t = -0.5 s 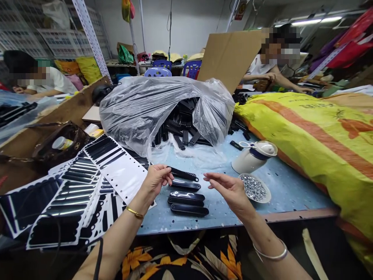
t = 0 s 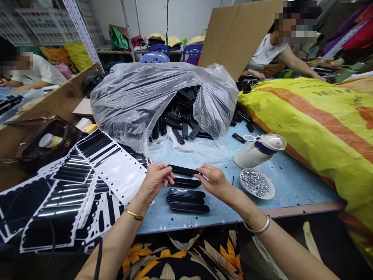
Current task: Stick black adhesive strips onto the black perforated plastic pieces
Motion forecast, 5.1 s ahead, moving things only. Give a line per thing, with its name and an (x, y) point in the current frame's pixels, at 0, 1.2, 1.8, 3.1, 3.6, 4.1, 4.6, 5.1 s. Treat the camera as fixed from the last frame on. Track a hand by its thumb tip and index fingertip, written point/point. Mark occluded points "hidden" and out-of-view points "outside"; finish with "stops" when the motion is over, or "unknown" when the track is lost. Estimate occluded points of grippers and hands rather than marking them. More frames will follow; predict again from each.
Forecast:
left hand: (175, 167)/(172, 173) (167, 176)/(171, 173) (167, 176)/(170, 172) (168, 171)/(168, 172) (168, 170)/(167, 173) (168, 170)/(168, 173) (168, 170)/(168, 172) (173, 172)/(170, 174)
right hand: (195, 173)/(192, 173) (195, 176)/(192, 177) (194, 176)/(194, 179) (193, 177)/(193, 182) (192, 179)/(190, 178) (193, 179)/(188, 178) (198, 175)/(193, 175) (185, 173)/(193, 178)

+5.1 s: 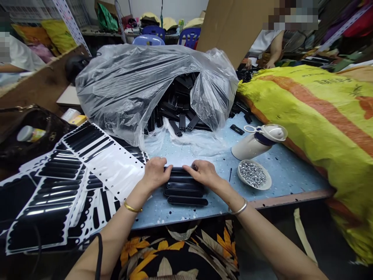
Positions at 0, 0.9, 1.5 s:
black adhesive strip: (178, 170) (188, 174) (182, 177)
left hand: (170, 165)/(168, 167) (182, 181)/(184, 171) (181, 211)/(180, 172)
right hand: (183, 165)/(191, 171) (195, 169)/(190, 168) (185, 209)/(183, 173)

